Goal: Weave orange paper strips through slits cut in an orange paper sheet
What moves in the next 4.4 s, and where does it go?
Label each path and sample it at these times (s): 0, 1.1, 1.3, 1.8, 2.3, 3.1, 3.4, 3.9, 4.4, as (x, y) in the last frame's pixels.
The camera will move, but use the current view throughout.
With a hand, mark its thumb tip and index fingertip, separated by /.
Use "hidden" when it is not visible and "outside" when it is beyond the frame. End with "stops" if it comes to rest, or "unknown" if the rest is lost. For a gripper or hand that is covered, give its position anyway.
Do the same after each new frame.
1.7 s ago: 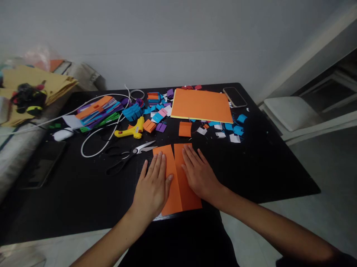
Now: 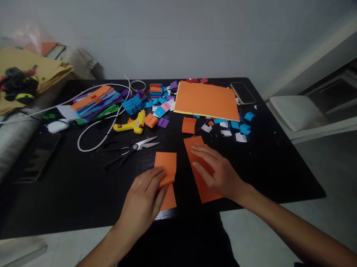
orange paper strip: (166, 179) (168, 176) (164, 170) (158, 177) (158, 182) (159, 181) (158, 181) (156, 182) (155, 183)
left hand: (166, 186)/(167, 171) (174, 143)/(180, 153) (171, 141)/(184, 156) (182, 158)/(183, 161) (183, 155)/(180, 160) (179, 152)/(176, 159) (178, 154)/(176, 160) stops
right hand: (195, 163)/(189, 152) (182, 148)/(184, 140) (184, 148)/(186, 139) (183, 148)/(182, 143) (180, 153)/(182, 149) (179, 158)/(178, 149) (179, 159)/(179, 150) (178, 159)/(179, 152) (178, 160)/(179, 154)

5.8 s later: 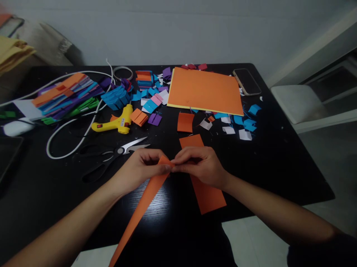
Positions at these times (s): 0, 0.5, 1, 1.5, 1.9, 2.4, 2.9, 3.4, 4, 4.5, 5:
orange paper strip: (144, 203) (144, 203) (143, 201) (144, 204) (149, 203) (150, 200) (152, 202) (161, 134) (186, 185) (191, 190) (194, 196)
left hand: (174, 166)/(169, 171) (174, 167)/(169, 170) (171, 164)/(168, 167) (174, 166)/(169, 171) (168, 155)/(167, 161) (171, 155)/(168, 159) (174, 163)/(171, 170) (140, 141)/(135, 145) (164, 151)/(156, 165) (171, 160)/(166, 171) (175, 168)/(170, 169)
right hand: (171, 173)/(172, 165) (171, 173)/(173, 165) (170, 172)/(172, 161) (171, 168)/(175, 168) (171, 165)/(175, 165) (173, 161)/(176, 162) (173, 160)/(176, 164) (197, 123)/(197, 130) (167, 163)/(166, 155) (171, 161)/(172, 160) (173, 159)/(173, 163)

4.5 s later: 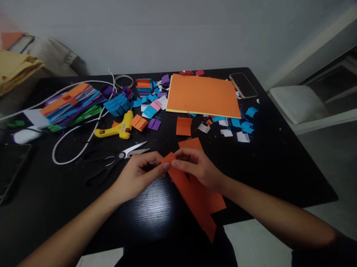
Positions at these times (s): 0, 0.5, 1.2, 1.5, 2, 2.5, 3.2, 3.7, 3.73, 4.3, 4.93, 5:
orange paper strip: (190, 193) (192, 198) (194, 197) (195, 197) (195, 197) (195, 197) (196, 198) (194, 199) (193, 200) (190, 196) (192, 196) (188, 187)
left hand: (170, 164)/(165, 174) (174, 171)/(169, 173) (168, 171)/(172, 163) (169, 172)/(172, 164) (169, 172)/(173, 165) (169, 172)/(173, 165) (170, 171)/(174, 165) (167, 164)/(164, 172) (167, 164)/(164, 172) (164, 160)/(161, 168) (169, 159)/(166, 166) (165, 156)/(163, 163)
right hand: (169, 164)/(171, 163) (171, 163)/(172, 166) (170, 164)/(171, 167) (169, 165)/(171, 167) (170, 165)/(172, 167) (170, 165)/(172, 167) (169, 165)/(171, 168) (167, 167)/(170, 170) (167, 167)/(170, 170) (170, 159)/(170, 167) (164, 169)/(168, 176) (165, 168)/(168, 174)

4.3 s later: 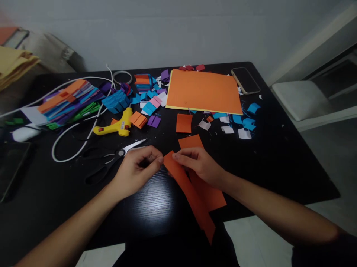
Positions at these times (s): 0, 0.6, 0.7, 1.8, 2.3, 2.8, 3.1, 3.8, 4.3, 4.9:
orange paper strip: (190, 193) (192, 193) (188, 185) (165, 164) (165, 163) (162, 157) (158, 161) stops
left hand: (163, 158)/(161, 166) (168, 156)/(166, 163) (165, 153)/(163, 160) (157, 160)/(160, 161) (162, 174)/(160, 160) (150, 158)/(154, 155) (145, 160)/(148, 162) (148, 174)/(158, 162) (153, 178)/(163, 161) (157, 175)/(163, 160)
right hand: (170, 156)/(170, 164) (164, 166)/(168, 173) (165, 165)/(168, 172) (177, 162)/(173, 159) (182, 163)/(178, 163) (174, 152)/(168, 153) (169, 153)/(165, 155) (172, 165)/(166, 164) (197, 162)/(190, 157) (173, 151)/(171, 155)

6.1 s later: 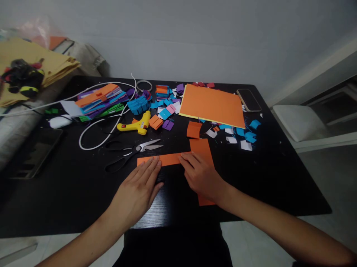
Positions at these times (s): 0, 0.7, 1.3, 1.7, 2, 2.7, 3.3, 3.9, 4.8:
left hand: (161, 182)/(162, 164) (153, 186)/(154, 164) (153, 185)/(154, 165) (153, 186)/(153, 166) (154, 185)/(154, 165) (154, 186)/(153, 166) (153, 185)/(154, 166) (153, 186)/(154, 166) (169, 163)/(167, 167)
right hand: (184, 168)/(177, 159) (183, 178)/(186, 161) (171, 177)/(170, 166) (187, 173)/(186, 165) (201, 166)/(200, 163) (180, 159)/(183, 163) (174, 162)/(175, 165) (199, 158)/(201, 164) (184, 161)/(184, 162)

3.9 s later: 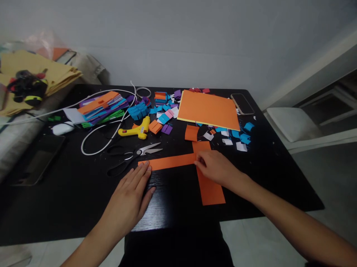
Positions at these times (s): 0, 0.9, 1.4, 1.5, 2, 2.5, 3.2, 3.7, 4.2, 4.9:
orange paper strip: (169, 162) (173, 162) (169, 163) (168, 163) (168, 165) (168, 163) (173, 153) (168, 145) (170, 160) (177, 177)
left hand: (154, 188)/(154, 169) (168, 166)/(167, 170) (138, 171)/(135, 177) (133, 171)/(130, 177) (147, 146)/(152, 151) (143, 143)/(145, 148) (148, 137)/(157, 132) (153, 141)/(155, 128) (161, 142)/(160, 138) (169, 153)/(161, 150)
right hand: (197, 160)/(199, 166) (183, 163)/(183, 165) (184, 163)/(184, 165) (184, 163)/(183, 165) (179, 167)/(173, 159) (180, 168)/(176, 162) (185, 157)/(182, 149) (181, 155)/(177, 146) (178, 161)/(170, 153) (178, 165)/(179, 161)

